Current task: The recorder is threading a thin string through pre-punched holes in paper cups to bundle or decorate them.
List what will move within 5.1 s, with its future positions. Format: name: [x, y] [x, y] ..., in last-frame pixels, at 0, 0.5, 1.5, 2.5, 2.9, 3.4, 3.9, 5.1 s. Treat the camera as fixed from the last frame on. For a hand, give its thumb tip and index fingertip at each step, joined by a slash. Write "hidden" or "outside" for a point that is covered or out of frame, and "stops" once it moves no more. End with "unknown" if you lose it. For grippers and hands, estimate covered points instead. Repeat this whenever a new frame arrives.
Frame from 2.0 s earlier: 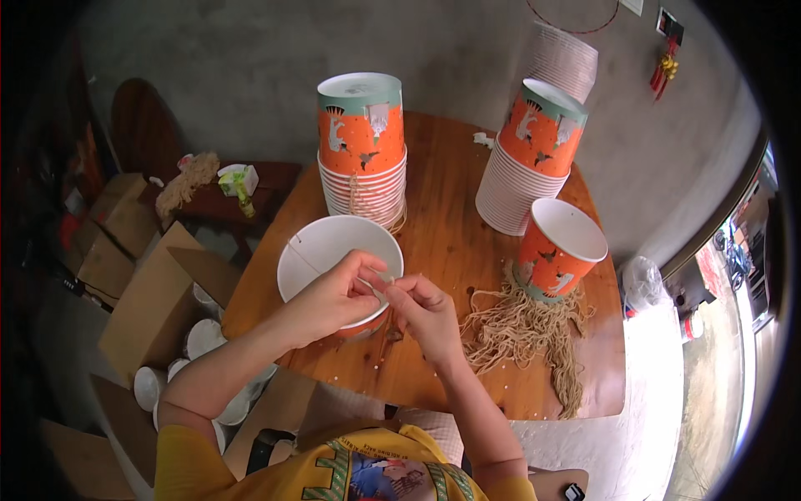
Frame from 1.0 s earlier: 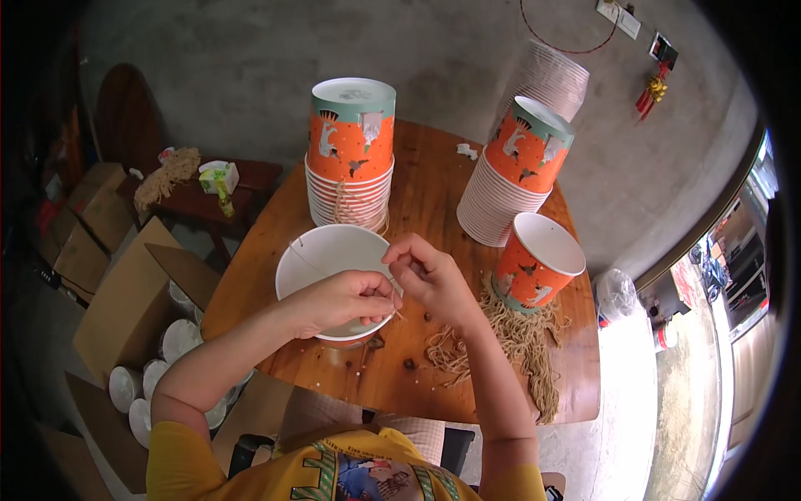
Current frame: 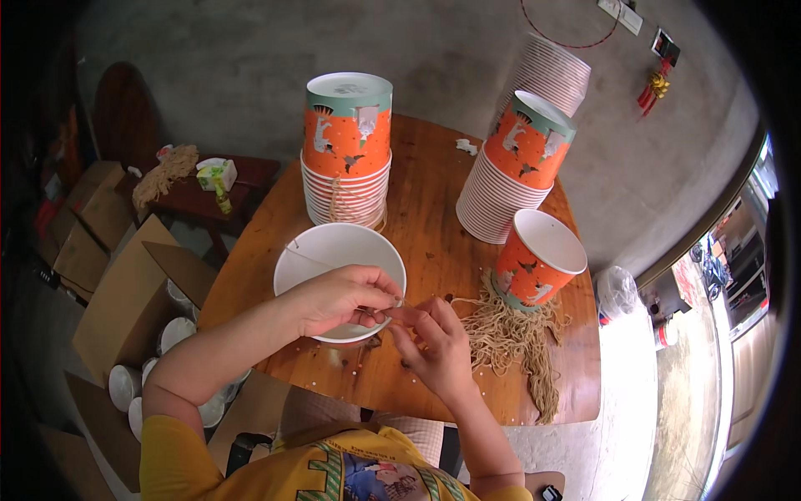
length of tan twine: [388, 314] [393, 304] [389, 307] [391, 302] [389, 298] [391, 297] [393, 303] [383, 313]
left hand: [391, 299]/[396, 299] [388, 305]/[389, 290] [378, 313]/[373, 304] [382, 306]/[383, 277] [383, 302]/[382, 275] [384, 299]/[384, 274] [386, 301]/[387, 277] [371, 304]/[378, 296]
right hand: [397, 329]/[402, 315] [395, 312]/[402, 308] [392, 322]/[398, 318] [395, 306]/[398, 311] [395, 305]/[398, 307] [401, 309]/[406, 300] [400, 306]/[403, 301] [384, 332]/[389, 330]

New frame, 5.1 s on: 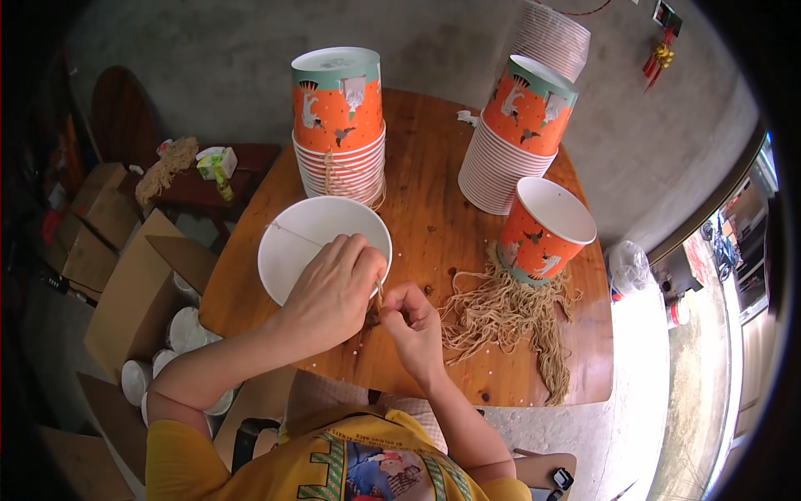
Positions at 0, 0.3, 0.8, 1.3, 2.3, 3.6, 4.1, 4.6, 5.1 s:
orange paper cup with white inside: [325, 254] [326, 252] [341, 249] [343, 252] [370, 254] [311, 23] [309, 12] [328, 31] [327, 64]
length of tan twine: [379, 289] [374, 292] [346, 293] [351, 294] [360, 310] [383, 155] [401, 96] [392, 107] [384, 131]
left hand: [366, 281]/[372, 272] [361, 280]/[369, 268] [297, 290]/[300, 281] [343, 313]/[346, 317] [330, 285]/[333, 292] [296, 130]/[288, 47] [305, 69]/[270, 13] [330, 83]/[294, 32] [321, 109]/[297, 65]
right hand: [382, 310]/[388, 308] [376, 315]/[381, 314] [356, 354]/[354, 346] [347, 361]/[340, 347] [344, 370]/[344, 363] [432, 64]/[452, 77] [440, 54]/[424, 55] [398, 72]/[402, 71] [383, 108]/[392, 102]

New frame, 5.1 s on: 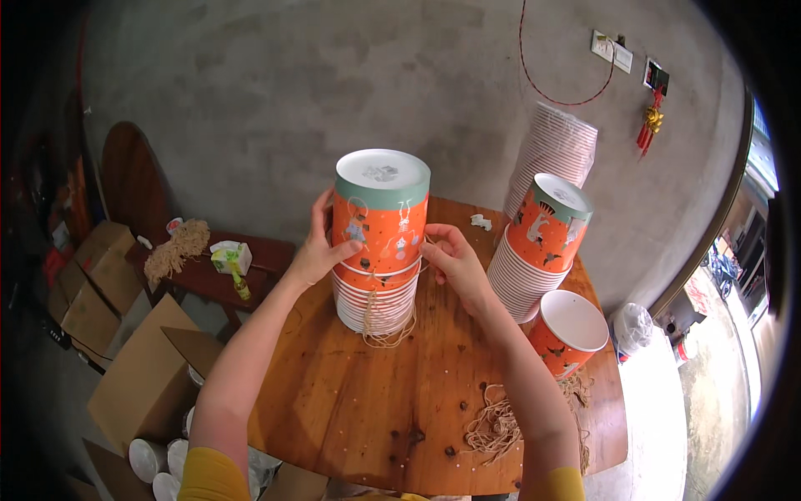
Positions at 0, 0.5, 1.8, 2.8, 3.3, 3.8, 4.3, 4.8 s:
orange paper cup with white inside: [567, 333] [567, 333] [437, 368] stops
length of tan twine: hidden hidden [484, 410] [537, 380] [580, 308] [564, 304] [555, 331] [535, 449]
left hand: [362, 245]/[331, 186] [368, 261]/[336, 206] [410, 409]/[436, 394] [512, 400]/[514, 400] [546, 305]/[538, 304] [555, 258]/[547, 245] [547, 315]/[560, 292] [526, 478]/[543, 465]
right hand: [422, 245]/[427, 232] [424, 261]/[427, 245] [490, 423]/[490, 415] [554, 381]/[557, 375] [607, 337]/[609, 323] [588, 365]/[586, 360] [585, 382]/[587, 371] [549, 450]/[529, 444]

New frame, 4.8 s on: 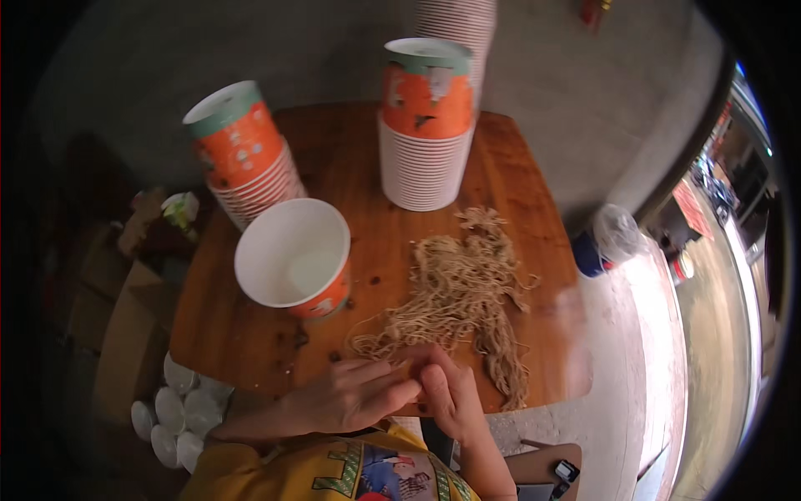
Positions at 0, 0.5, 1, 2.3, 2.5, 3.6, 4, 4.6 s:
length of tan twine: [407, 362] [315, 361] [271, 348] [321, 307] [321, 306] [317, 278] [323, 280] [335, 274]
left hand: [402, 402]/[415, 387] [308, 373]/[303, 356] [263, 352]/[263, 336] [306, 310]/[320, 291] [306, 308]/[321, 291] [311, 272]/[313, 265] [319, 282]/[323, 272] [328, 284]/[336, 288]
right hand: [422, 367]/[406, 356] [321, 373]/[321, 376] [280, 361]/[280, 352] [328, 308]/[333, 308] [327, 307]/[333, 306] [321, 282]/[328, 278] [325, 280]/[328, 281] [341, 254]/[335, 256]

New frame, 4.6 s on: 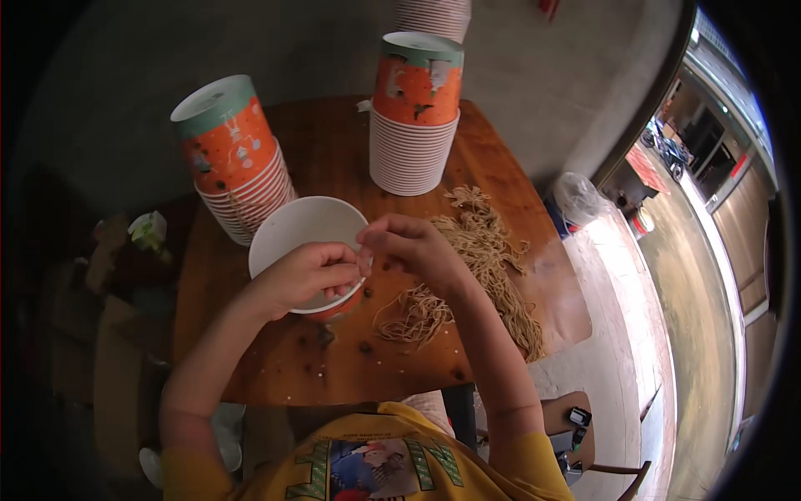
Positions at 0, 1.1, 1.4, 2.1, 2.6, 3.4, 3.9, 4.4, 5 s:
length of tan twine: [364, 262] [378, 273] [363, 272] [368, 279] [369, 282] [374, 276] stops
left hand: [357, 272]/[363, 276] [357, 275]/[363, 261] [355, 272]/[362, 256] [360, 279]/[357, 270] [360, 279]/[358, 271] [366, 277]/[369, 243] [366, 280]/[371, 248] [364, 278]/[369, 247] [368, 281]/[376, 250]
right hand: [371, 240]/[362, 244] [398, 266]/[394, 259] [367, 277]/[375, 267] [374, 283]/[382, 276] [377, 286]/[382, 281] [385, 279]/[394, 273] [379, 280]/[385, 274] [383, 283]/[391, 273] [386, 270]/[384, 267]

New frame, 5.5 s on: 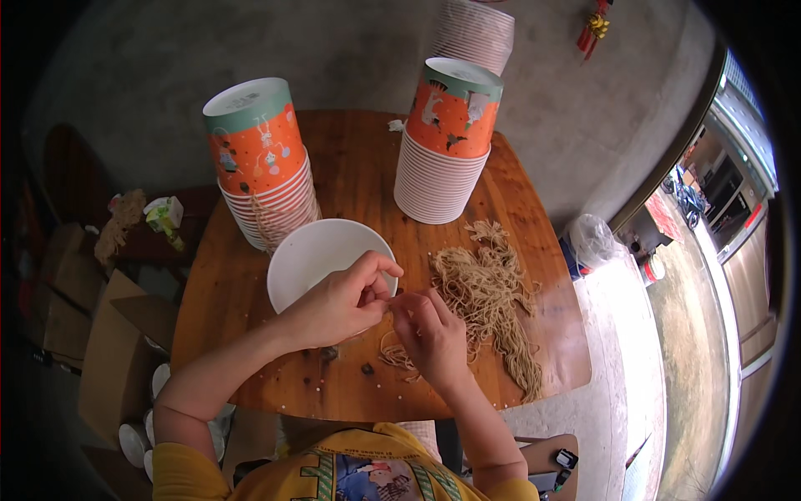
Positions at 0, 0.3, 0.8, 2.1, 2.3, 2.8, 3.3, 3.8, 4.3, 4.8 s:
left hand: [381, 306]/[393, 277] [381, 304]/[391, 275] [378, 313]/[395, 285] [372, 312]/[393, 289] [372, 315]/[395, 293] [374, 314]/[395, 289] [376, 312]/[395, 284] [377, 310]/[387, 288] [367, 306]/[374, 300] [371, 320]/[373, 309]
right hand: [398, 310]/[404, 300] [395, 325]/[405, 318] [394, 315]/[399, 313] [391, 320]/[385, 316] [399, 313]/[385, 311] [388, 326]/[389, 321] [389, 319]/[395, 317] [393, 319]/[397, 320] unknown

